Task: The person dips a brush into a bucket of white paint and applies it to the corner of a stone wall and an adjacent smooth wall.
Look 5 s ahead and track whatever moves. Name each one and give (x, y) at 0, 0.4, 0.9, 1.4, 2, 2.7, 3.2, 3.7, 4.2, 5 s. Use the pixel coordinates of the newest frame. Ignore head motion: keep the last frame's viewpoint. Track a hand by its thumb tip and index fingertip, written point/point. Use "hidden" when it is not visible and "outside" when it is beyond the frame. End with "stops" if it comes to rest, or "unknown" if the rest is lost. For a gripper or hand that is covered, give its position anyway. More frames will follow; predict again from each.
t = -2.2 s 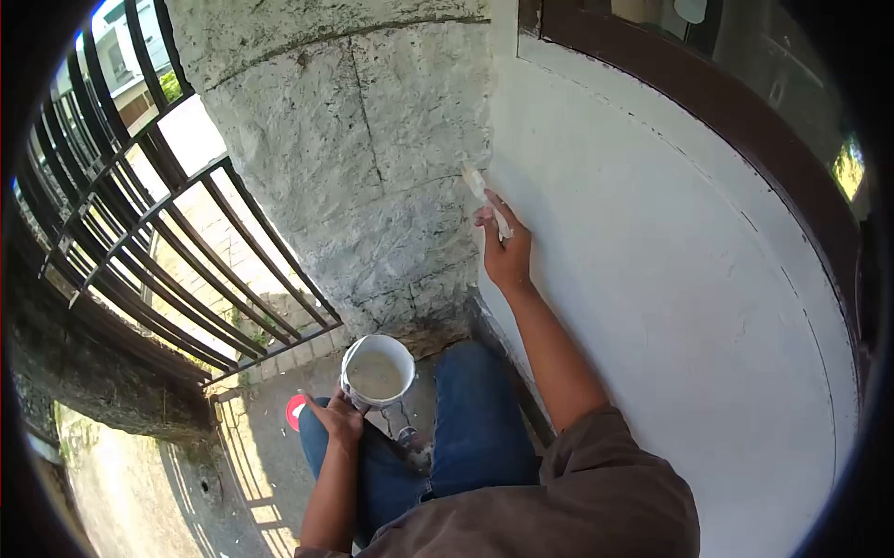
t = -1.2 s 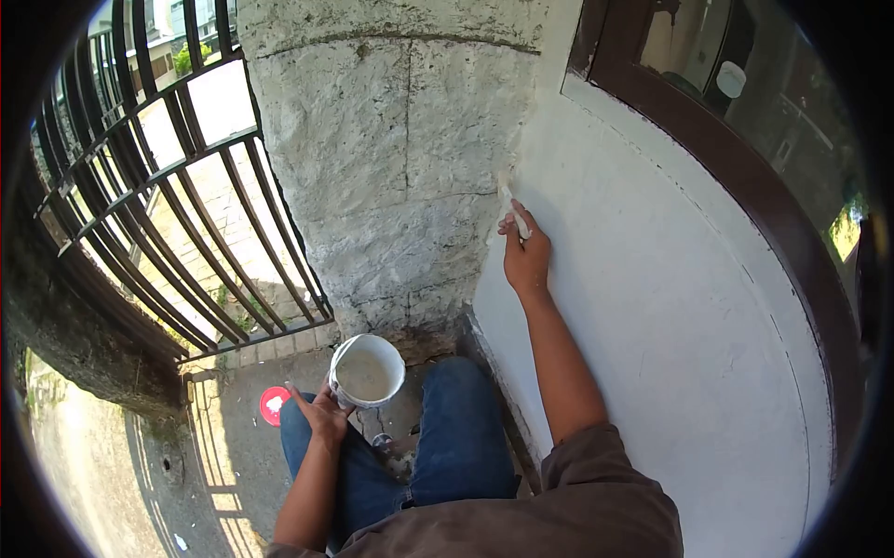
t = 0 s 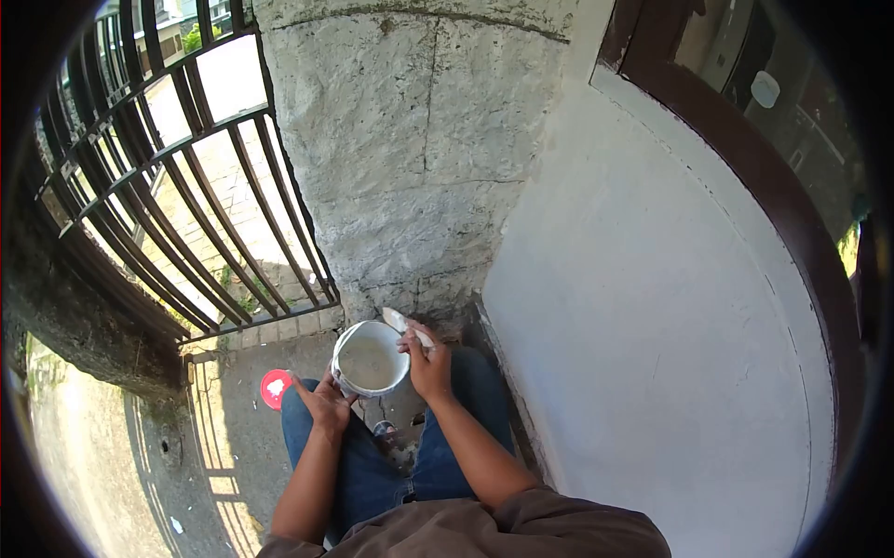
small white paint bucket: (370, 359) (375, 356) (386, 342) (391, 348) (378, 358) (384, 359) (389, 362) stops
white paintbrush: (407, 328) (385, 366) (394, 351) (394, 355) (399, 338) (479, 254) (470, 248) (475, 281) (490, 261) (498, 248)
left hand: (290, 375)/(342, 362) (294, 372)/(343, 356) (292, 389)/(348, 361) (294, 392)/(361, 374) (290, 375)/(349, 363) (292, 373)/(353, 362) (298, 370)/(359, 365) stops
right hand: (411, 334)/(405, 325) (384, 370)/(385, 362) (394, 364)/(396, 350) (389, 359)/(394, 360) (421, 331)/(410, 334) (477, 266)/(480, 252) (459, 272)/(466, 254) (463, 282)/(471, 268) (475, 277)/(480, 263) (489, 254)/(487, 245)

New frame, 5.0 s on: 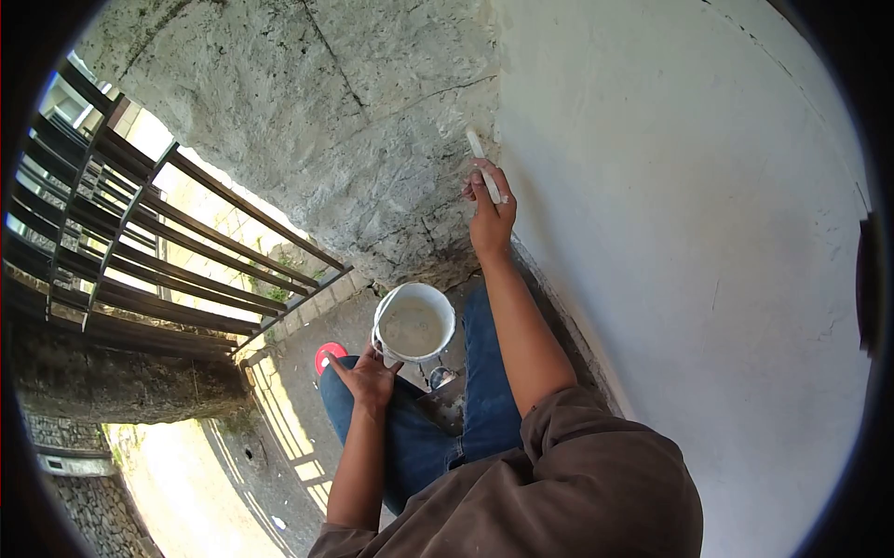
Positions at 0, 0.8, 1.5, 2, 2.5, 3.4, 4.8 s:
white paintbrush: (485, 165) (493, 173) (471, 182) (469, 186) (462, 180) (446, 182) (396, 218)
right hand: (476, 175)/(471, 165) (489, 185)/(486, 176) (473, 198)/(468, 193) (464, 200)/(460, 193) (454, 204)/(450, 187) (445, 212)/(440, 200) (397, 244)/(395, 234)

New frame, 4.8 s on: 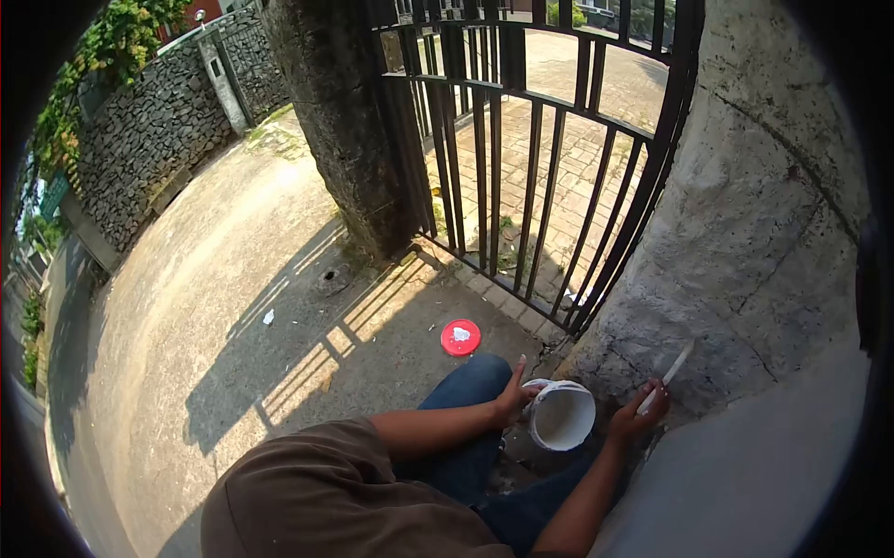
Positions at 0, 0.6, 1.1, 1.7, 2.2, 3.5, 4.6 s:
white paintbrush: (668, 377) (668, 378) (658, 383) (629, 391) (632, 387) hidden (565, 412)
right hand: (649, 388)/(654, 381) (646, 392)/(654, 385) (632, 396)/(645, 385) (607, 399)/(616, 393) (611, 397)/(615, 393) (561, 422)/(566, 416) (553, 415)/(558, 404)

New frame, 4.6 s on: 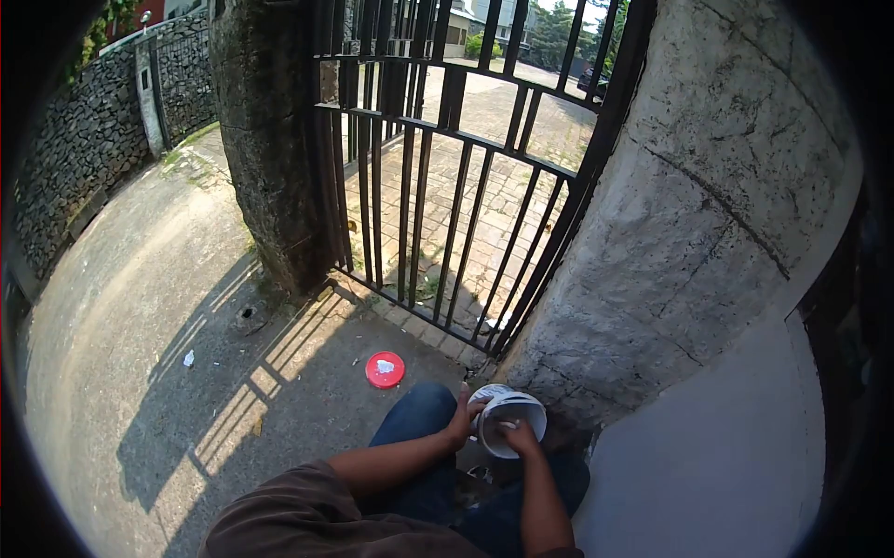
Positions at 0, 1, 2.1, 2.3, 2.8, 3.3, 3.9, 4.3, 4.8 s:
small white paint bucket: (508, 420) (502, 399) (500, 404) (501, 405) (498, 405) (504, 406) stops
white paintbrush: (508, 425) (557, 379) (543, 377) (550, 374) (532, 370) (564, 393) (542, 383) (564, 393) (581, 400)
left hand: (463, 384)/(495, 400) (434, 375)/(478, 385) (443, 378)/(479, 389) stops
right hand: (498, 429)/(500, 419) (568, 386)/(563, 379) (555, 388)/(550, 381) (560, 383)/(555, 375) (537, 378)/(533, 368) (563, 398)/(564, 392) (537, 393)/(546, 383) (559, 397)/(565, 392) (581, 412)/(582, 407)

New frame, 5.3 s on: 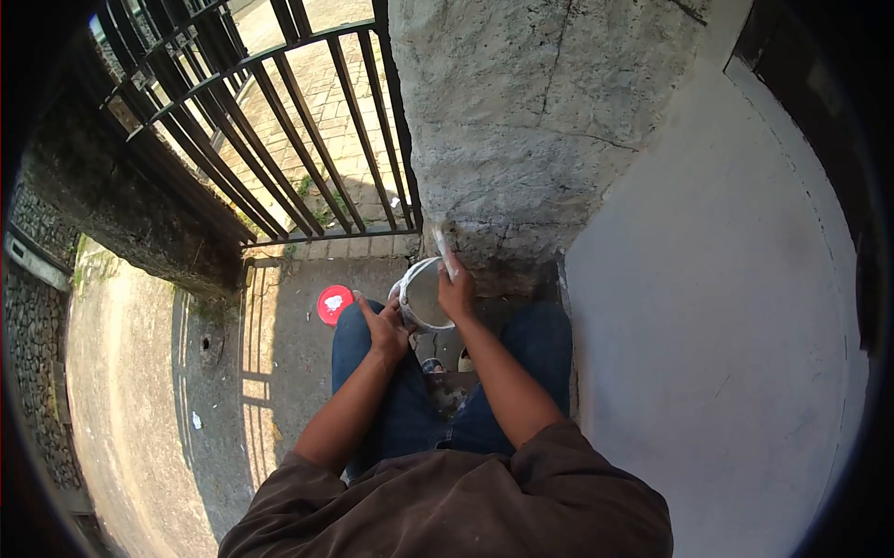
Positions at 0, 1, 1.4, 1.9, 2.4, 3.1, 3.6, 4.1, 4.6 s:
white paintbrush: (444, 251) (467, 247) (491, 242) (518, 246) (485, 235) (463, 243) (498, 240) (488, 237) (492, 234)
right hand: (441, 265)/(447, 248) (461, 261)/(471, 243) (480, 257)/(491, 244) (507, 259)/(517, 251) (478, 255)/(485, 239) (461, 260)/(470, 244) (486, 252)/(504, 238) (482, 253)/(491, 238) (485, 253)/(498, 232)

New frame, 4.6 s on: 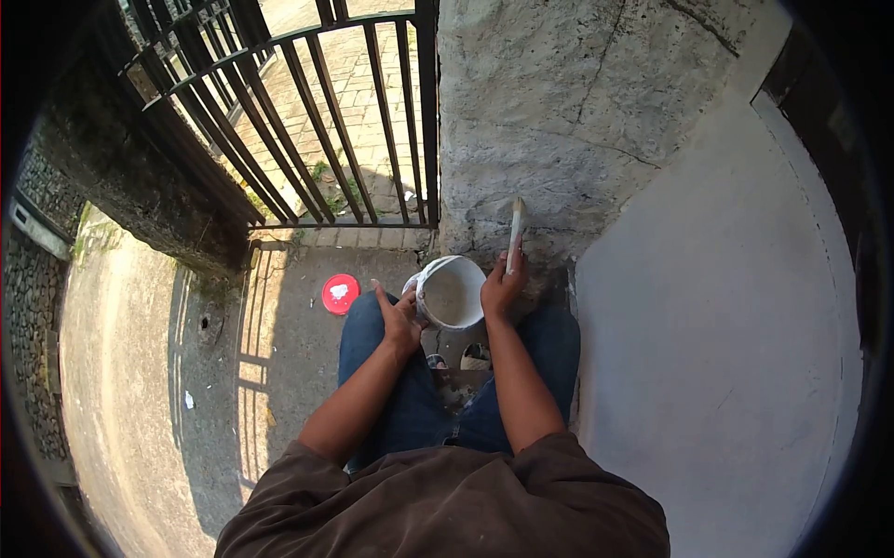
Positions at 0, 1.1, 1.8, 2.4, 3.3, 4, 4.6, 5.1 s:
small white paint bucket: (448, 293) (444, 285) (458, 292) (453, 285) (455, 290) (452, 292) (451, 294) (443, 314)
white paintbrush: (514, 236) (473, 294) (458, 294) (529, 240) (523, 250) (501, 243) (519, 233) (470, 237)
left hand: (373, 284)/(425, 280) (366, 289)/(416, 278) (371, 288)/(427, 280) (365, 288)/(419, 278) (372, 285)/(425, 278) (373, 285)/(427, 278) (415, 280)/(403, 269) (384, 288)/(420, 284)
right hand: (505, 253)/(520, 234) (483, 293)/(484, 286) (453, 303)/(451, 293) (549, 252)/(539, 246) (532, 263)/(523, 257) (504, 256)/(498, 255) (508, 248)/(521, 238) (477, 262)/(481, 251)

